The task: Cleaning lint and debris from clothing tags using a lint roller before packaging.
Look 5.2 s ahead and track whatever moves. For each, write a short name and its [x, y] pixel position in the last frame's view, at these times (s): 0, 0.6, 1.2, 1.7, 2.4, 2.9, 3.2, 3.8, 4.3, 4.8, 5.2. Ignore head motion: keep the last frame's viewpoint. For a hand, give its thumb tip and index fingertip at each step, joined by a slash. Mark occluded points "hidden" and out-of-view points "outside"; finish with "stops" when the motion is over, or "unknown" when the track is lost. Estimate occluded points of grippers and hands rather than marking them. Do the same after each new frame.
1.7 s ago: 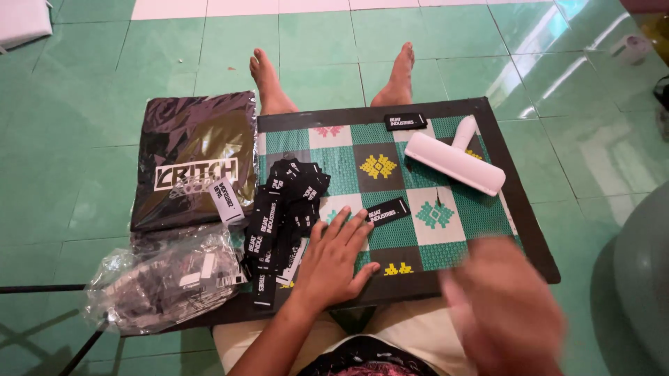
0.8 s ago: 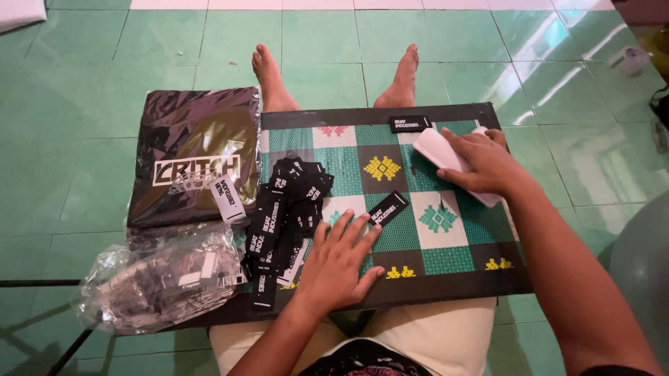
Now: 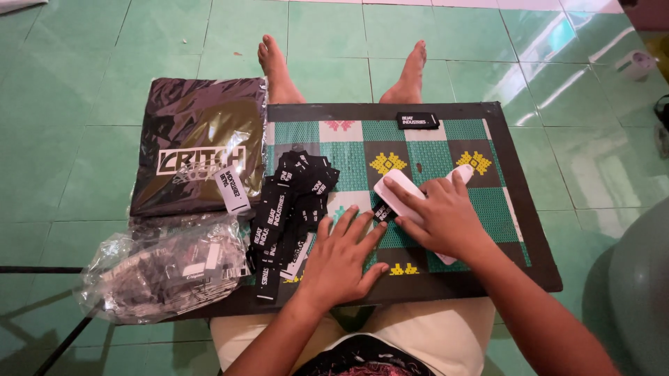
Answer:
white lint roller: [422, 213] [429, 200] [453, 187] [422, 205] [434, 200] [443, 193] [454, 182] [424, 205] [432, 205] [438, 199] [448, 190]
right hand: [399, 219]/[390, 181] [396, 213]/[382, 184] [424, 187]/[413, 163] [394, 214]/[380, 190] [398, 205]/[384, 185] [405, 195]/[394, 176] [423, 185]/[410, 165] [397, 214]/[382, 192] [401, 209]/[381, 192] [408, 201]/[387, 184] [416, 190]/[400, 175]

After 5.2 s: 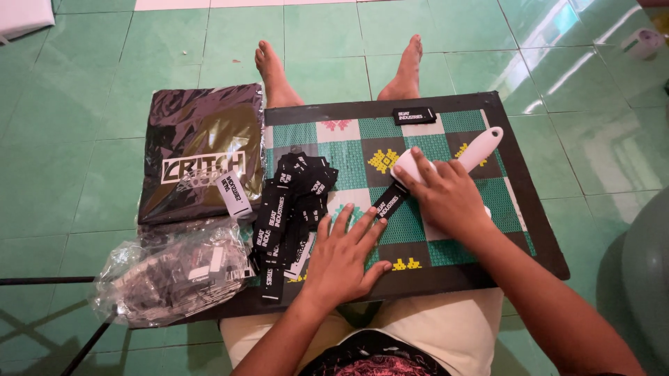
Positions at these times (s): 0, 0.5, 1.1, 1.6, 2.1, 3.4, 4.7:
white lint roller: [445, 184] [428, 197] [433, 199] [441, 192] [450, 183] [438, 194] [431, 199]
right hand: [415, 185]/[398, 171] [404, 204]/[384, 186] [400, 205]/[385, 189] [409, 195]/[392, 180] [418, 186]/[403, 169] [407, 199]/[387, 184] [405, 205]/[385, 184]

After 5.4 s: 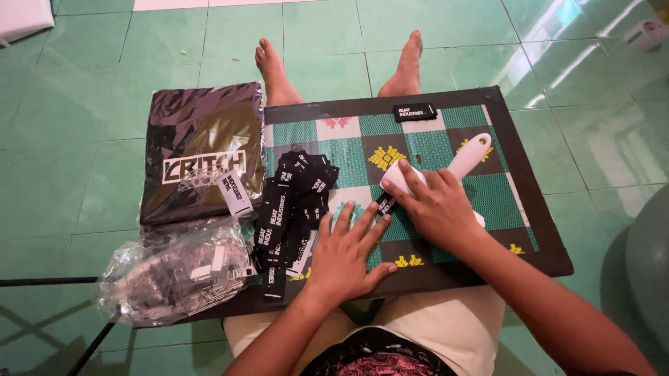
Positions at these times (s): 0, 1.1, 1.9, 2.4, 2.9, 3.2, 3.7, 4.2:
white lint roller: [437, 192] [430, 197] [443, 189] [455, 182] [427, 193] [423, 198] [434, 181] [439, 173]
right hand: [404, 197]/[385, 183] [404, 207]/[383, 189] [412, 192]/[393, 176] [429, 176]/[412, 152] [405, 190]/[384, 166] [400, 199]/[379, 178] [403, 192]/[381, 179] [406, 180]/[387, 167]

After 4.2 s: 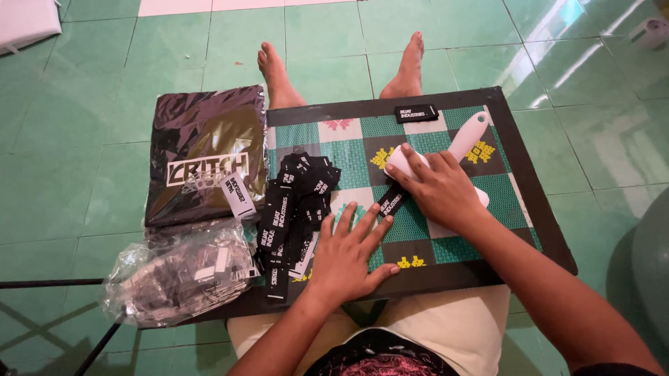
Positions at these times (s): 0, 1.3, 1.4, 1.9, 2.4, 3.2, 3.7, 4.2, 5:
white lint roller: [441, 173] [441, 185] [443, 183] [458, 186] [461, 188] [463, 185] [461, 183] [462, 184] [425, 204]
black Beat Industries clothing tag: [392, 200] [392, 200] [392, 199] [389, 200] [384, 204] [342, 225] [380, 199] [397, 199] [395, 201]
left hand: [402, 268]/[391, 218] [401, 270]/[391, 218] [401, 270]/[391, 218] [397, 272]/[392, 217] [399, 268]/[387, 225] [327, 258]/[330, 248] [373, 248]/[370, 216] [392, 261]/[389, 220] [395, 270]/[390, 222]
right hand: [408, 180]/[390, 167] [409, 187]/[391, 172] [411, 184]/[394, 169] [436, 175]/[421, 150] [440, 175]/[436, 151] [357, 251]/[349, 222] [427, 182]/[440, 149] [440, 186]/[442, 145] [404, 219]/[392, 182]

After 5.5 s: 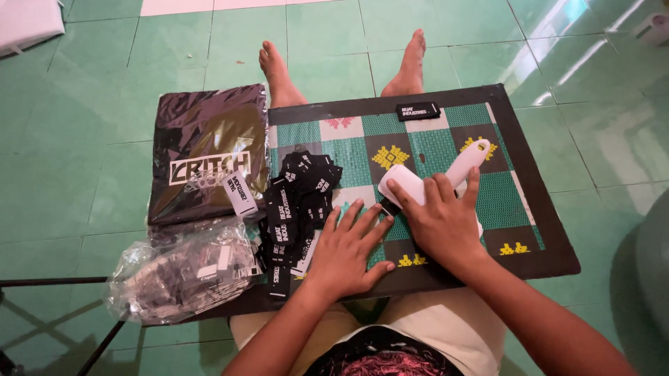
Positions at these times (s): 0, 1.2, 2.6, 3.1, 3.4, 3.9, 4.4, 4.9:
white lint roller: [434, 198] [458, 175] [458, 187] [462, 188] [437, 200] [429, 193] [429, 196] [438, 191]
right hand: [406, 205]/[392, 183] [432, 180]/[419, 156] [430, 189]/[420, 169] [436, 188]/[428, 163] [413, 201]/[407, 176] [409, 196]/[400, 172] [403, 198]/[390, 176] [413, 187]/[403, 165]

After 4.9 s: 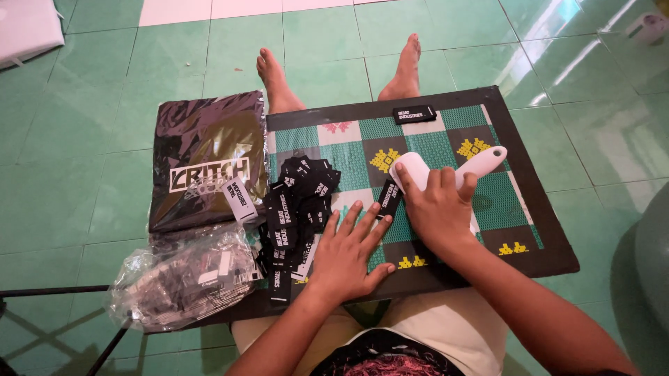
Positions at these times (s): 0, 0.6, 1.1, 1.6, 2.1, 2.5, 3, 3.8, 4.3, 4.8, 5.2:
white lint roller: [436, 193] [443, 191] [437, 191] [438, 187] [444, 188] [436, 193] [442, 187] [431, 191] [438, 184] [440, 183] [451, 179]
right hand: [411, 190]/[401, 168] [424, 192]/[414, 166] [410, 198]/[395, 177] [411, 193]/[397, 175] [424, 185]/[415, 160] [412, 204]/[398, 179] [416, 194]/[403, 174] [409, 203]/[391, 180] [410, 195]/[392, 178] [412, 191]/[396, 174] [432, 177]/[424, 152]

